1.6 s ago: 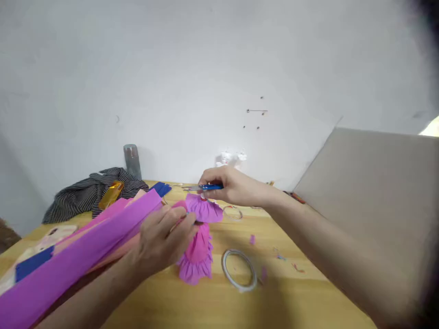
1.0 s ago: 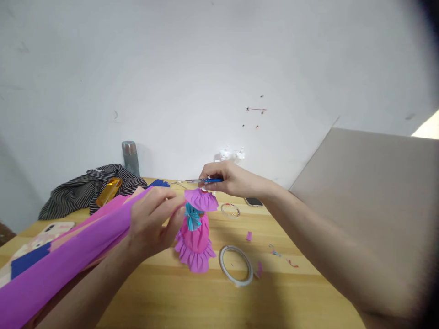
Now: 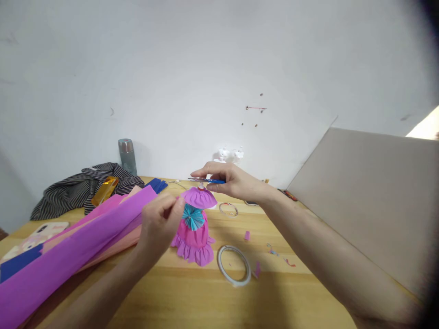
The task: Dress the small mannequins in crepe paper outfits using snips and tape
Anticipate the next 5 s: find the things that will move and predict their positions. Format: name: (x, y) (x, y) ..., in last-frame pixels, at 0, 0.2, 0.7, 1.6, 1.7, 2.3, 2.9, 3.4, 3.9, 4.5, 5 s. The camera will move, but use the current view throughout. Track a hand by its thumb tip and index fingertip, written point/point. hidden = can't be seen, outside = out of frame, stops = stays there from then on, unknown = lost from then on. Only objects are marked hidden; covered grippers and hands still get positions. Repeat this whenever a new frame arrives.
blue-handled thread snips: (209, 180) (212, 177) (233, 199) (228, 213) (228, 211) (230, 211) (230, 211) (229, 211) (224, 210) stops
left hand: (177, 200)/(174, 221) (175, 182)/(176, 192) (203, 180)/(204, 184) (208, 182)/(207, 188) (208, 184)/(207, 189) (207, 184)/(206, 188) (207, 185)/(207, 189) (209, 186)/(208, 190) stops
right hand: (205, 188)/(192, 179) (208, 183)/(195, 173) (240, 196)/(228, 203) (231, 209)/(228, 223) (231, 208)/(227, 223) (232, 206)/(228, 223) (230, 208)/(237, 227) (229, 206)/(253, 223) (223, 205)/(244, 223) (221, 204)/(233, 225) (221, 208)/(232, 226)

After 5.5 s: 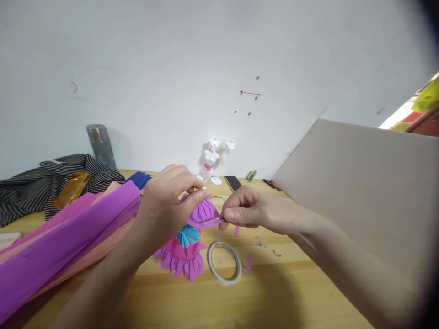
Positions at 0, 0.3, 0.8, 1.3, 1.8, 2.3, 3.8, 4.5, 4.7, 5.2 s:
blue-handled thread snips: (219, 217) (219, 217) (224, 217) (257, 208) (232, 215) (222, 213) (223, 213) (218, 215) stops
right hand: (218, 218)/(229, 235) (219, 217)/(228, 234) (221, 212)/(240, 231) (256, 219)/(249, 209) (232, 219)/(227, 204) (225, 213)/(218, 204) (228, 212)/(219, 203) (225, 211)/(214, 204) stops

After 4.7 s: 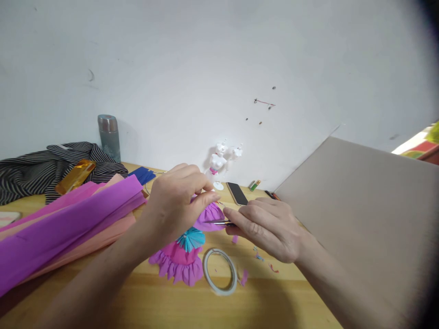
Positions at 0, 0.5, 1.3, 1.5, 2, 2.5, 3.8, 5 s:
right hand: (232, 218)/(224, 211) (233, 220)/(225, 213) (236, 224)/(226, 215) (232, 220)/(228, 211) (228, 223)/(220, 213) (231, 226)/(224, 213) (224, 228)/(218, 213) (229, 221)/(217, 214)

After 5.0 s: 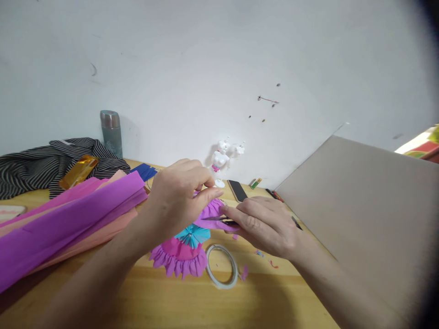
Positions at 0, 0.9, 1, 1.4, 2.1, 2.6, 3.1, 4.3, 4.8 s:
small mannequin in pink and purple crepe paper dress: (190, 234) (190, 235) (190, 235) (191, 234) (193, 234) (193, 238) (216, 250) (213, 266) (214, 269)
blue-handled thread snips: (226, 219) (225, 221) (226, 221) (228, 234) (253, 234) (246, 266) (247, 234) (251, 246) (248, 247)
left hand: (213, 186)/(208, 193) (214, 186)/(207, 194) (213, 185)/(208, 194) (211, 185)/(207, 195) (210, 186)/(209, 195) (210, 183)/(206, 191) (217, 191)/(210, 201) (217, 200)/(214, 210) (222, 202)/(217, 212)
right hand: (232, 216)/(221, 209) (230, 218)/(222, 212) (230, 219)/(222, 213) (235, 235)/(224, 228) (244, 237)/(239, 222) (246, 276)/(225, 253) (244, 245)/(231, 230) (244, 252)/(237, 239) (239, 251)/(237, 238)

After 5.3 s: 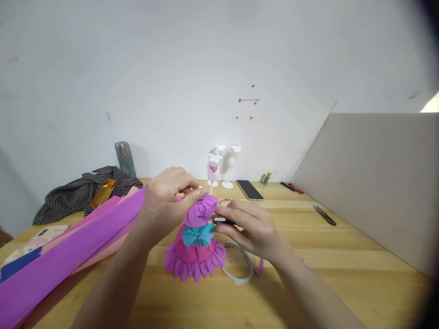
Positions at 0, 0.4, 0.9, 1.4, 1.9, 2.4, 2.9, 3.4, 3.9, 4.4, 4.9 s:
small mannequin in pink and purple crepe paper dress: (196, 234) (194, 231) (191, 225) stops
blue-handled thread snips: (222, 219) (221, 220) (216, 213) (209, 211) (208, 210) (206, 210) (209, 213) (209, 213) (205, 211) (210, 213) (214, 220)
right hand: (218, 227)/(214, 213) (218, 226)/(218, 221) (217, 218)/(208, 204) (214, 217)/(204, 202) (214, 216)/(204, 205) (212, 214)/(203, 205) (214, 216)/(204, 205) (215, 217)/(201, 203) (214, 214)/(206, 212) (218, 210)/(207, 207) (224, 217)/(209, 208)

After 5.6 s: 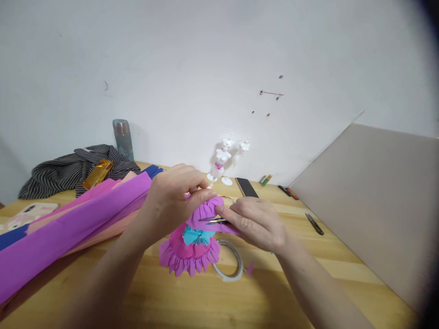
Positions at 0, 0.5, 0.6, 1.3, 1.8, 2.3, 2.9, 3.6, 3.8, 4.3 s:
blue-handled thread snips: (219, 220) (218, 221) (218, 221) (218, 222) (217, 223) (220, 229) (226, 220) (217, 224) stops
right hand: (226, 219)/(214, 208) (224, 217)/(214, 209) (224, 218)/(214, 209) (226, 219)/(213, 211) (225, 219)/(215, 213) (226, 228)/(216, 219) (227, 224)/(222, 207) (218, 231)/(213, 213) stops

